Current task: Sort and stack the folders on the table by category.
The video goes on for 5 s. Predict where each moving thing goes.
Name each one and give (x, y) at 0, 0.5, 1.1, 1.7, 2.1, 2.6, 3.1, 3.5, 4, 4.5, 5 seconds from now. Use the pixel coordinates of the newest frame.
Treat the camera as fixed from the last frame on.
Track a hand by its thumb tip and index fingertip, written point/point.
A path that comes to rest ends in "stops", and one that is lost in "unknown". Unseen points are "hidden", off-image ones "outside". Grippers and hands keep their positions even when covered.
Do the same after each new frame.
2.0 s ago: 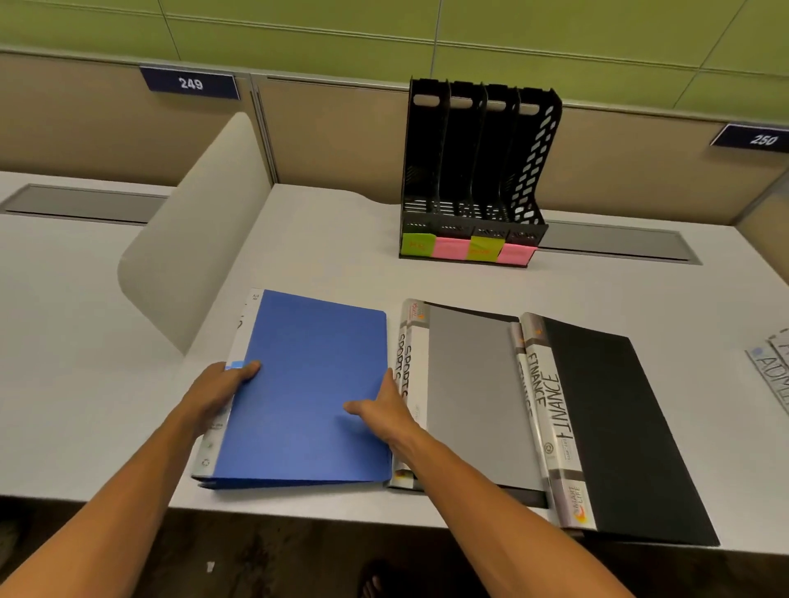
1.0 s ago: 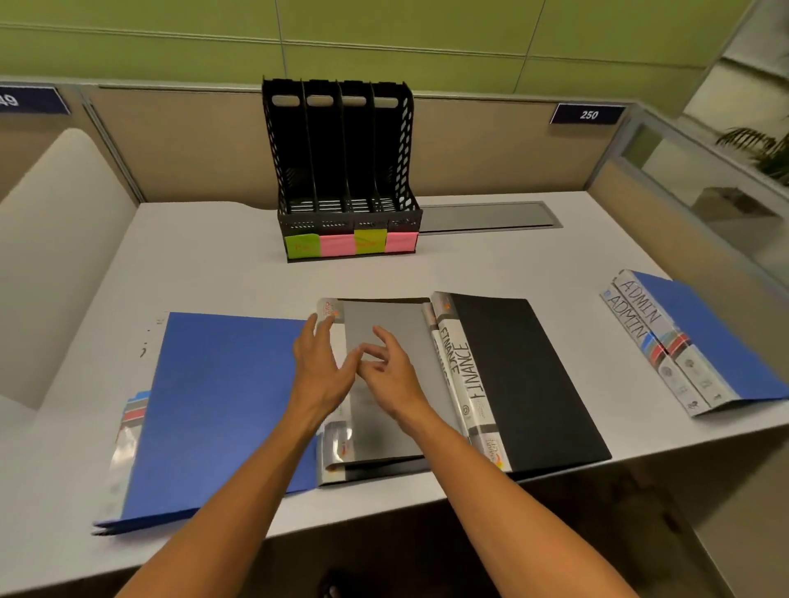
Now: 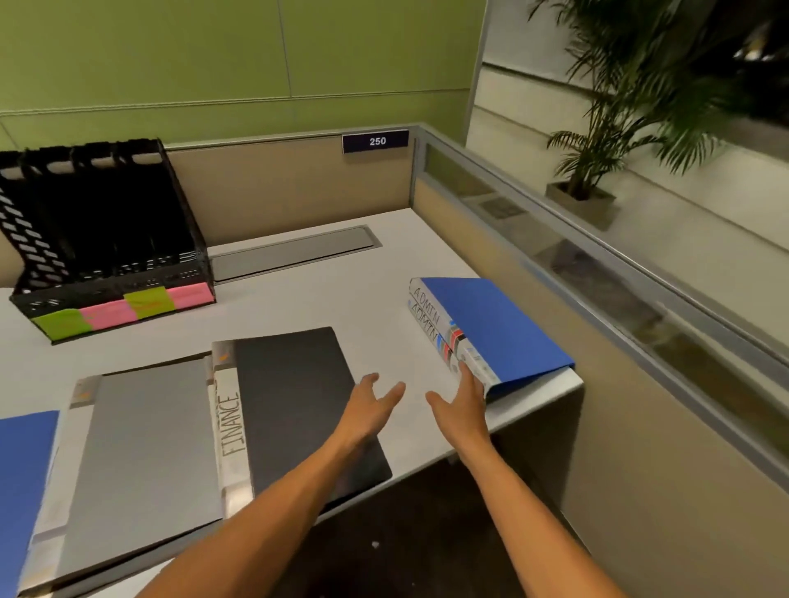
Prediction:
blue HR binder: (20, 493) (20, 493) (20, 493) (20, 493) (20, 493) (20, 493) (20, 493) (20, 493) (20, 493) outside outside
stack of blue ADMIN binders: (487, 333) (487, 333) (483, 344) (423, 367) (419, 357) (412, 335) stops
left hand: (401, 382)/(375, 372) (435, 311)/(403, 310) (426, 288)/(411, 296) (359, 309)/(348, 317) (349, 319)/(327, 315) (319, 382)/(296, 358) (209, 458)/(179, 434) (63, 516)/(28, 499) outside outside outside
right hand: (427, 392)/(461, 357) (458, 368)/(488, 341) (455, 372)/(477, 348) (387, 405)/(412, 371) (382, 394)/(415, 364) (318, 425)/(336, 370) (239, 441)/(258, 381) (96, 497)/(115, 425) outside outside outside

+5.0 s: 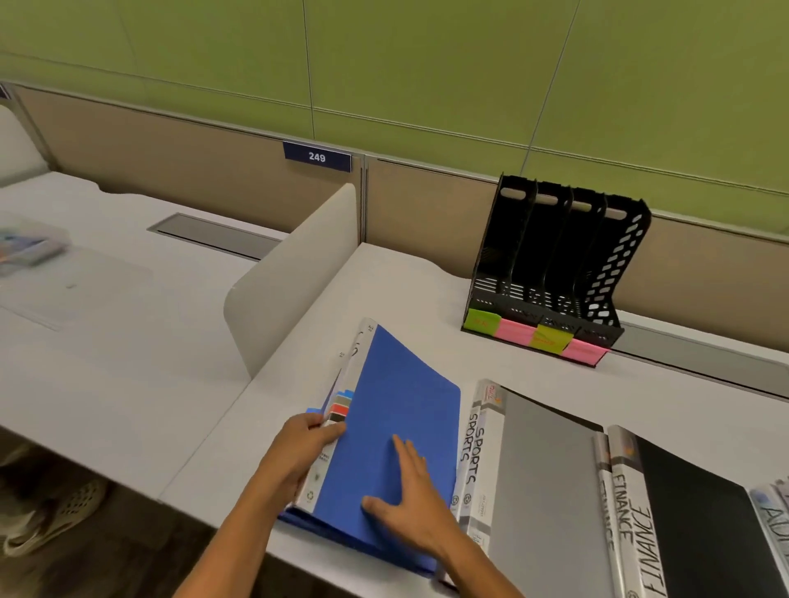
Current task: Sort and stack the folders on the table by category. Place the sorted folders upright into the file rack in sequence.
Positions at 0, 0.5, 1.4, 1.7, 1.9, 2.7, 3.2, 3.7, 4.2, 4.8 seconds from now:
blue HR binder: (385, 438) (510, 328) (614, 224) (549, 199) (528, 200) (519, 188) (516, 194) (513, 194) (513, 194) (526, 191)
left hand: (343, 426)/(343, 429) (496, 405)/(460, 374) (493, 291)/(479, 270) (496, 299)/(492, 284) (489, 300)/(485, 289) (488, 296)/(481, 279) (479, 303)/(478, 293) (483, 304)/(479, 279) stops
right hand: (361, 496)/(396, 435) (502, 372)/(497, 325) (599, 226)/(658, 210) (546, 194)/(588, 166) (528, 193)/(562, 168) (510, 205)/(551, 186) (504, 217)/(543, 199) (504, 215)/(540, 196) (508, 218)/(546, 200) (521, 223)/(560, 208)

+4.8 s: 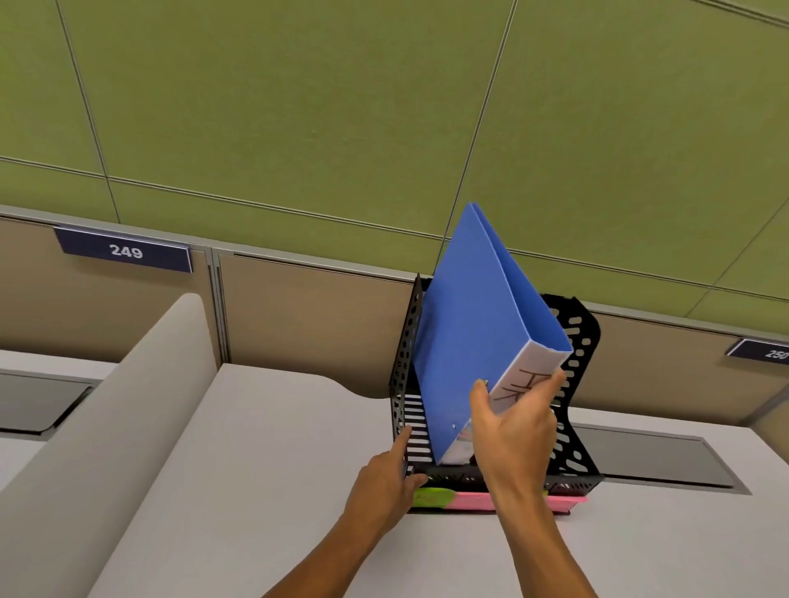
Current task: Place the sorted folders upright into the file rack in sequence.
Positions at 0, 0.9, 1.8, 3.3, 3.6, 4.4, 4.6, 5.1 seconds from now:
blue HR binder: (483, 339) (468, 342) (445, 367) (432, 382) stops
left hand: (425, 472)/(406, 422) (425, 466)/(417, 434) (416, 457)/(413, 424) outside outside outside outside outside
right hand: (476, 379)/(531, 359) (464, 364)/(508, 334) (433, 406)/(475, 383) outside outside outside outside outside

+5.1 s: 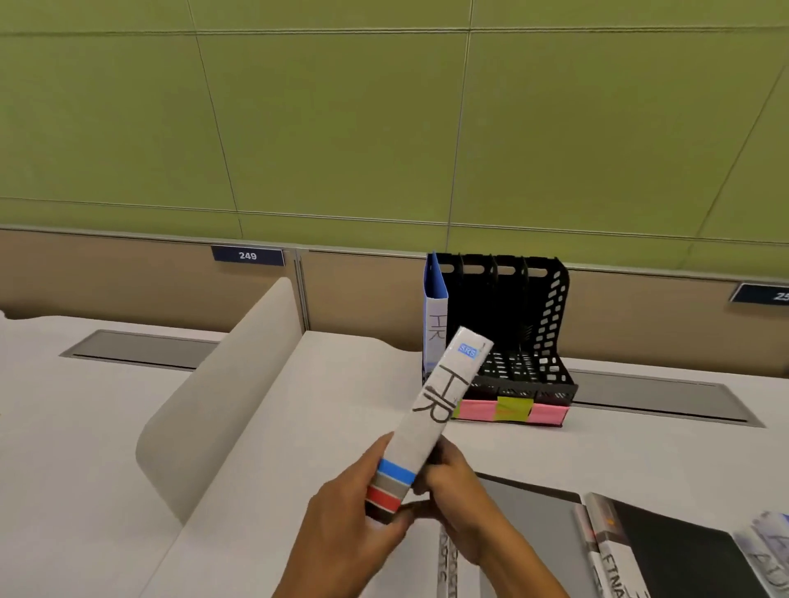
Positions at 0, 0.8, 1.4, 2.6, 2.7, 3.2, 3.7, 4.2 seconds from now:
blue HR binder: (429, 425) (557, 372) (495, 306) (471, 276) (472, 280) (456, 310) (452, 304) (452, 315)
left hand: (431, 506)/(404, 432) (457, 403)/(450, 376) (448, 373)/(431, 364) (442, 370)/(425, 341) (438, 371)/(424, 341) (437, 371)/(426, 345) (438, 368)/(431, 340) (438, 383)/(433, 351)
right hand: (411, 484)/(391, 437) (543, 371)/(580, 352) (491, 305)/(509, 278) (454, 305)/(476, 292) (453, 302)/(476, 286) (440, 346)/(457, 322) (447, 335)/(456, 286) (495, 406)/(513, 356)

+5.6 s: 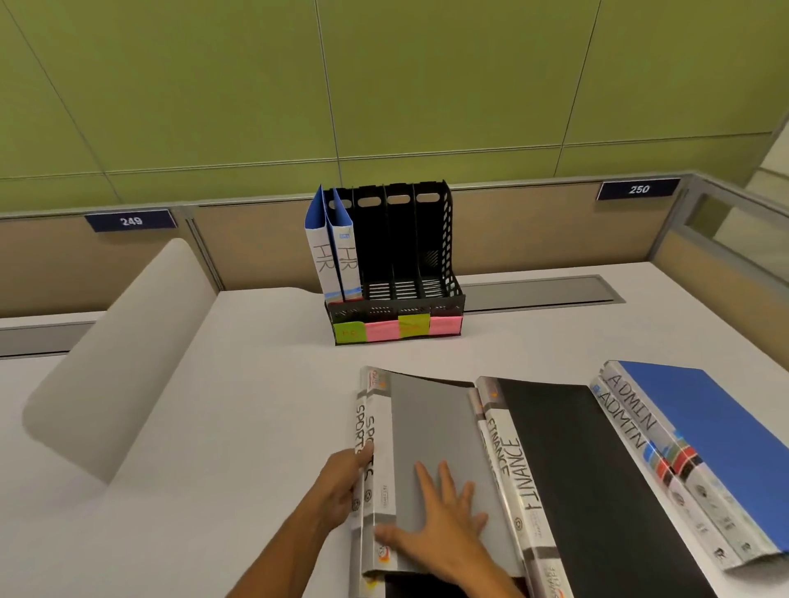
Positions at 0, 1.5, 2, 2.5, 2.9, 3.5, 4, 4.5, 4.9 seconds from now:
grey SPORTS folder: (434, 475) hidden (431, 442) stops
black SPORTS folder: (360, 475) (415, 324) (428, 256) (398, 179) (381, 193) (368, 226) (359, 231) (370, 233) (370, 233)
right hand: (374, 530)/(420, 460) (359, 339)/(409, 276) (396, 290)/(404, 279) (384, 217)/(386, 216) (369, 235)/(367, 228) (357, 258)/(364, 248) (362, 277)/(357, 246) (388, 320)/(388, 289) (428, 409)/(436, 373)

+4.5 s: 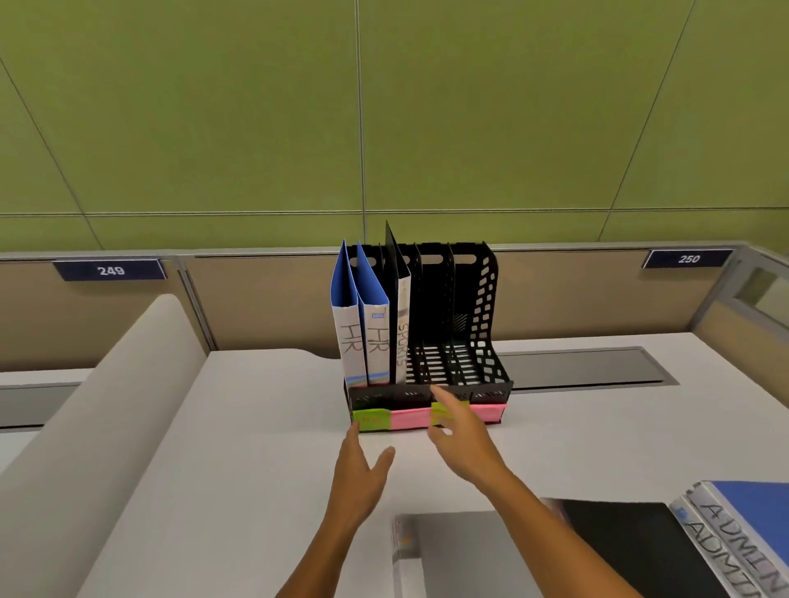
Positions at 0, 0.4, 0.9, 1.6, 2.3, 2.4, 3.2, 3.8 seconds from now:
grey SPORTS folder: (459, 555) (459, 555) (459, 555) outside (430, 513) (437, 488) (503, 364) (473, 288)
left hand: (391, 443)/(362, 414) (435, 567)/(392, 525) outside outside (474, 554)/(464, 515) (492, 539)/(478, 497) (530, 438)/(507, 391) (375, 374)/(329, 363)
right hand: (432, 426)/(431, 382) (492, 562)/(496, 503) outside/(523, 597) outside outside/(491, 494) (502, 588)/(492, 471) (530, 402)/(538, 377) (477, 312)/(481, 308)

